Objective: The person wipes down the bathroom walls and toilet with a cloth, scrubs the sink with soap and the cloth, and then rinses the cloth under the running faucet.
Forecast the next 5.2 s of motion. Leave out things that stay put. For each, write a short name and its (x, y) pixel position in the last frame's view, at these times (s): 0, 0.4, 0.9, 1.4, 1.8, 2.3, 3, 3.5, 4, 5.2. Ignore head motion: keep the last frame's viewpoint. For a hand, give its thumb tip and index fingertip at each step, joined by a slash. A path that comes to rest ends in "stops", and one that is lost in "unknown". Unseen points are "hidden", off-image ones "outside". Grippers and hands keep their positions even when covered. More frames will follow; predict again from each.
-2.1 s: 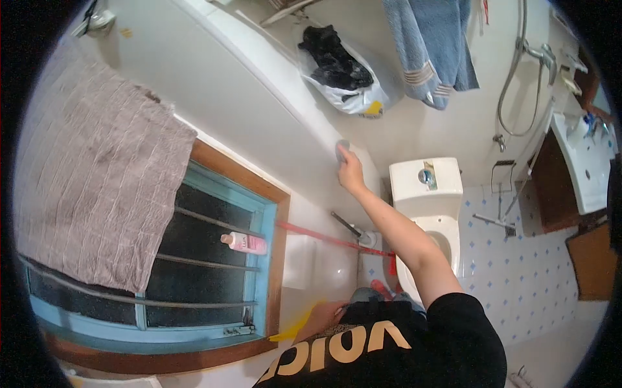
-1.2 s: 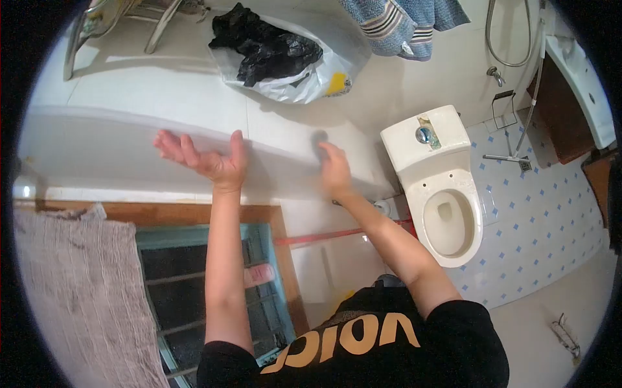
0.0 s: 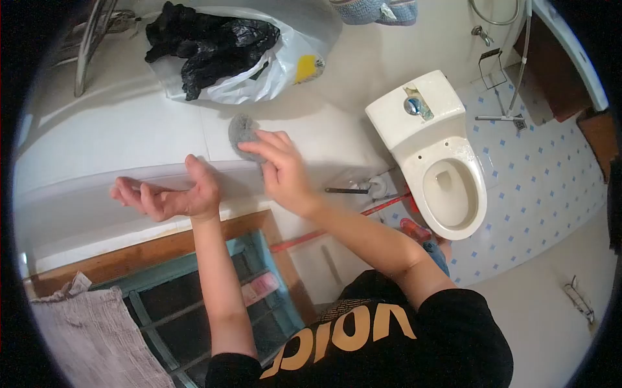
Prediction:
grey cleaning cloth: (245, 137) (340, 146) (311, 105) (313, 133) (352, 146) (330, 112) (333, 184) (505, 236) (557, 263) (527, 77)
left hand: (189, 154)/(145, 183) (187, 151)/(144, 186) (186, 154)/(153, 183) (183, 156)/(150, 180) (185, 154)/(148, 181) (184, 158)/(145, 181) (189, 154)/(152, 170) (194, 156)/(136, 181) (191, 150)/(134, 203) (202, 161)/(140, 207)
right hand: (272, 163)/(247, 145) (340, 160)/(334, 146) (314, 118)/(308, 106) (323, 150)/(312, 134) (353, 157)/(348, 144) (331, 119)/(326, 107) (342, 184)/(335, 164) (518, 234)/(511, 210) (567, 261)/(562, 242) (530, 83)/(523, 64)

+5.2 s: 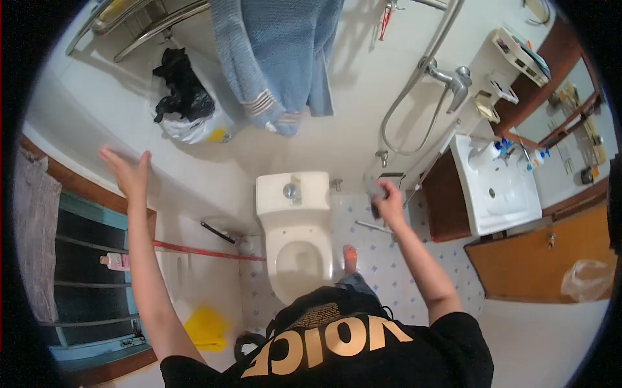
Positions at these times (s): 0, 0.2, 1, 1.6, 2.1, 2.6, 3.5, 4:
grey cleaning cloth: (374, 194) (415, 62) (387, 94) (372, 52) (381, 61) (385, 52) (401, 25) (345, 108)
right hand: (375, 198)/(375, 184) (422, 78)/(420, 60) (387, 109)/(378, 104) (371, 64)/(361, 55) (392, 72)/(385, 65) (393, 64)/(384, 54) (404, 43)/(402, 23) (342, 119)/(334, 115)

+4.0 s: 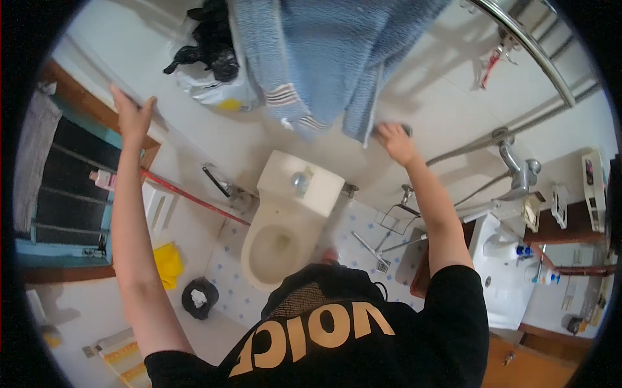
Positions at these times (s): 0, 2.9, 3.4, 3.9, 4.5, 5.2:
grey cleaning cloth: (393, 131) hidden hidden (376, 154) (414, 134) (475, 180)

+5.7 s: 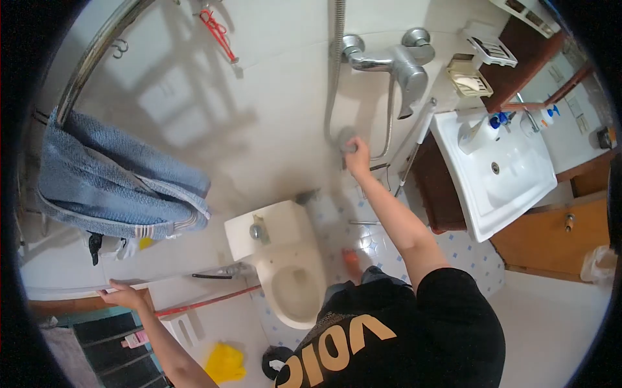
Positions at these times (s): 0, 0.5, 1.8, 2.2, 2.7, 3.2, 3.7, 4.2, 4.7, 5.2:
grey cleaning cloth: (347, 142) (403, 230) (442, 64) (419, 90) (396, 125) (426, 86) (398, 123) (395, 132) (386, 145) (407, 140)
left hand: (108, 280)/(98, 289) (111, 281)/(99, 289) (248, 354)/(241, 347) (249, 334)/(240, 327) (291, 364)/(283, 362) (281, 354)/(277, 350) (308, 355)/(301, 352) (321, 349)/(314, 345) (321, 360)/(315, 357) (322, 357)/(316, 355)
right hand: (348, 154)/(349, 145) (403, 228)/(409, 223) (426, 80)/(439, 65) (416, 96)/(422, 88) (393, 127)/(402, 125) (424, 88)/(437, 83) (397, 125)/(407, 121) (398, 132)/(405, 127) (386, 145)/(391, 140) (408, 144)/(412, 136)

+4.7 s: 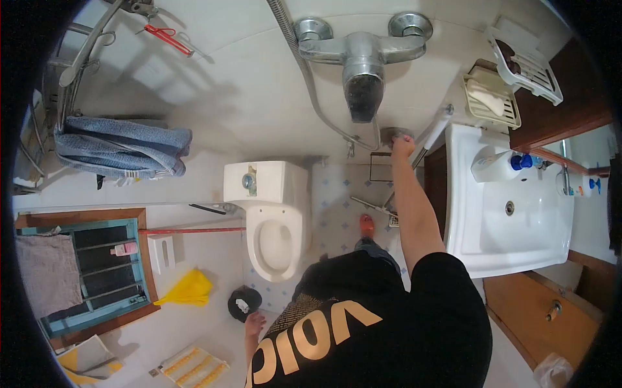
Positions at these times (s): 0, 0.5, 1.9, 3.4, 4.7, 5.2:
grey cleaning cloth: (396, 137) (413, 141) (453, 166) (466, 264) (480, 255) (465, 227)
left hand: (260, 315)/(257, 309) (263, 312)/(260, 308) (259, 277)/(258, 273) (256, 308)/(255, 305) (345, 309)/(343, 302) (341, 339)/(339, 332)
right hand: (395, 136)/(404, 133) (411, 145)/(420, 137) (453, 166)/(463, 169) (460, 271)/(462, 266) (479, 261)/(480, 248) (461, 236)/(462, 220)

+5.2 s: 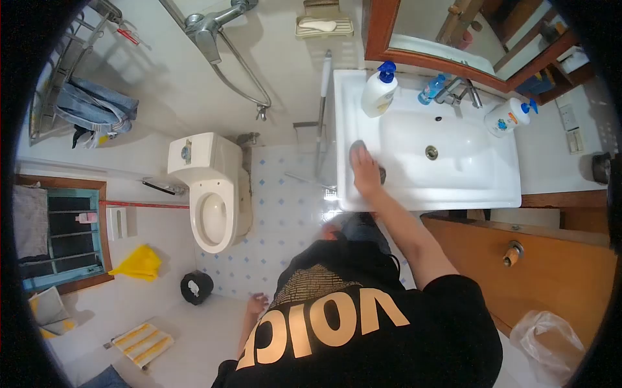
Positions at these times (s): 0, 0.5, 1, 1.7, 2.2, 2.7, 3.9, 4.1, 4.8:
grey cleaning cloth: (362, 158) (364, 158) (415, 188) (371, 175) (357, 177) (359, 177) (412, 102) (402, 105) (390, 175)
white bottle with dark blue pump: (379, 91) (379, 91) (379, 91) (379, 91) (382, 89) (374, 100) (358, 103) (362, 94) (376, 94)
left hand: (264, 296)/(262, 290) (267, 273)/(264, 268) (334, 132)/(329, 119) (385, 85)/(377, 78) (401, 76)/(385, 70) (395, 88)/(382, 81) (385, 94)/(371, 87) (388, 85)/(375, 79) (393, 75)/(379, 73)
right hand: (360, 168)/(356, 150) (364, 172)/(357, 154) (423, 199)/(412, 190) (375, 185)/(366, 180) (368, 190)/(357, 184) (369, 189)/(358, 182) (410, 113)/(411, 105) (402, 116)/(401, 108) (393, 185)/(390, 184)

